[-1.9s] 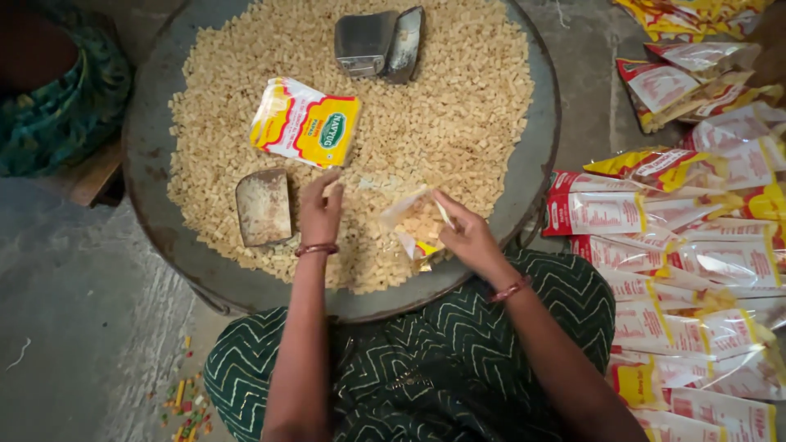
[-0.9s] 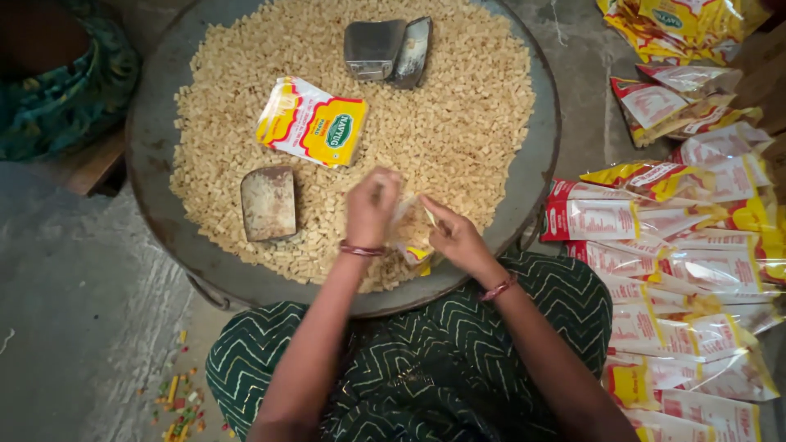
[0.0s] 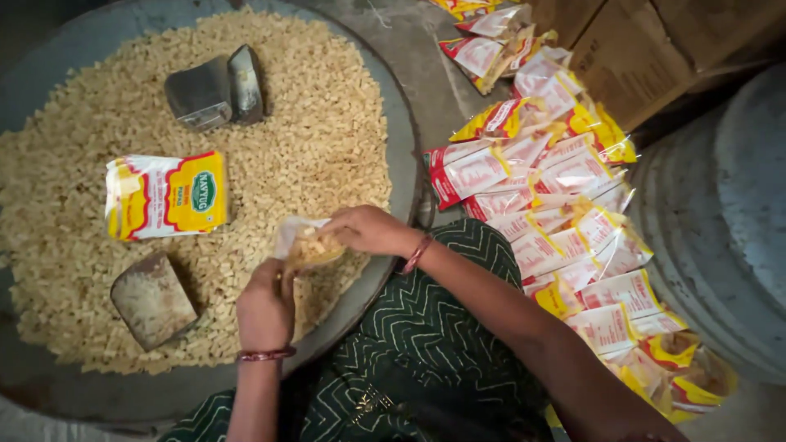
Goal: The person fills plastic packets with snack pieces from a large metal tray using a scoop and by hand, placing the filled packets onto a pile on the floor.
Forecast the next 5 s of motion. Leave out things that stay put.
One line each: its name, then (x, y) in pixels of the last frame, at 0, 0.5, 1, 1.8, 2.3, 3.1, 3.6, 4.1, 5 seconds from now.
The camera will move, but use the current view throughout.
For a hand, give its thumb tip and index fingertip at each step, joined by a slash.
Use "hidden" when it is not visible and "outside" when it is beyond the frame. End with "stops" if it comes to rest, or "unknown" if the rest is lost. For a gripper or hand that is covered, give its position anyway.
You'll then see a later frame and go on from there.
yellow and red packet filled with snacks: (309, 244) (372, 174) (467, 74) (483, 91) stops
left hand: (291, 270)/(287, 266) (329, 254)/(301, 228) (390, 282)/(370, 260) (392, 294)/(372, 267) (404, 295)/(385, 272) (400, 295)/(384, 275) (402, 296)/(388, 278) (388, 280)/(375, 263) (380, 278)/(376, 263)
right hand: (339, 243)/(325, 232) (390, 144)/(390, 140) (477, 70)/(482, 67) (362, 105)/(356, 74) (316, 83)/(312, 73) (296, 85)/(295, 69) (286, 118)/(289, 119) (260, 237)/(249, 231) (348, 206)/(344, 195)

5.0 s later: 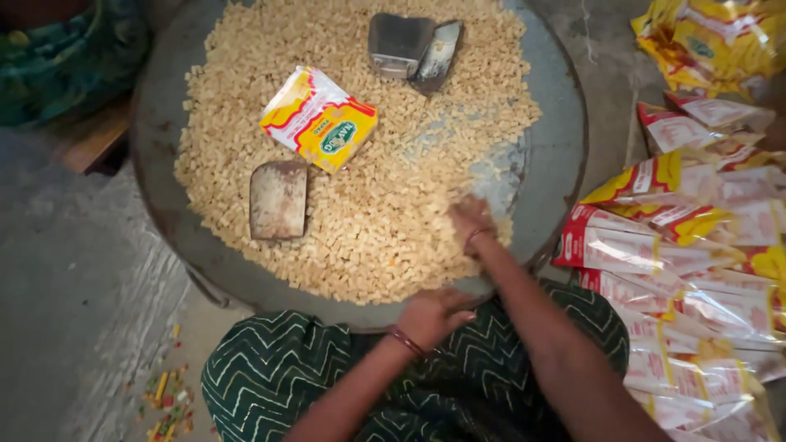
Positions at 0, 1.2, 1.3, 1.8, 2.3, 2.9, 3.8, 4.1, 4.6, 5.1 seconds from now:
empty yellow Navyug packet: hidden hidden hidden hidden hidden (323, 116) (499, 138) (490, 171) (479, 221) (467, 243)
thin bunch of empty yellow Navyug packets: hidden hidden hidden hidden hidden hidden (489, 144) (486, 176) stops
left hand: (473, 321)/(473, 302) (318, 212)/(315, 206) (321, 215)/(319, 209) (336, 230)/(333, 219) (387, 301)/(395, 283) (315, 234)/(309, 222) (352, 235)/(350, 232) (338, 241)/(332, 235) (375, 247)/(379, 240) (386, 236)/(421, 234)
right hand: (452, 222)/(452, 209) (457, 180)/(467, 160) (432, 184)/(437, 165) (356, 254)/(352, 229) (419, 298)/(419, 250) (385, 158)/(371, 147) (548, 151)/(554, 149) (505, 200)/(507, 198) (498, 225)/(496, 218) (521, 217)/(517, 212)

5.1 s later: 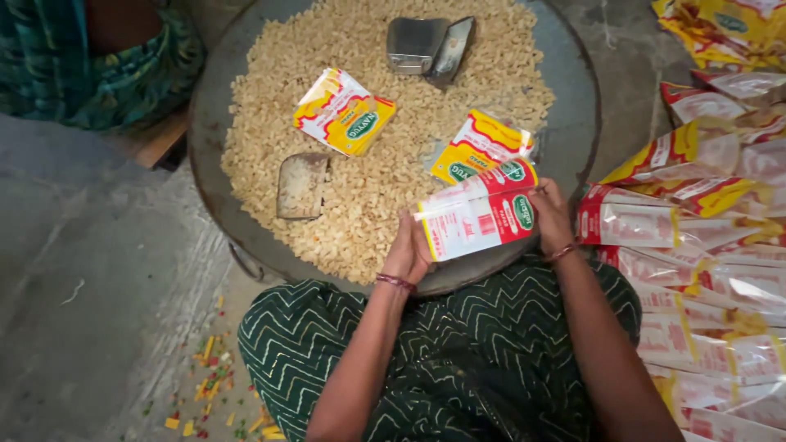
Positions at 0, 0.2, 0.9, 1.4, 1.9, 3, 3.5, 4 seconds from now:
empty yellow Navyug packet: (479, 214) (480, 211) (471, 176) (493, 186) (484, 177) (484, 199) (490, 191) (493, 188)
left hand: (405, 214)/(437, 211) (419, 217)/(433, 217) (492, 195)/(486, 193) (487, 189)/(477, 179) (439, 215)/(440, 196) (345, 216)/(350, 198) (238, 281)/(226, 284) (403, 244)/(404, 228)
right hand: (533, 190)/(529, 185) (530, 196)/(527, 191) (518, 196)/(512, 186) (508, 203)/(513, 182) (513, 199)/(514, 185) (514, 205)/(514, 193) (513, 202)/(518, 187) (508, 205)/(499, 203)

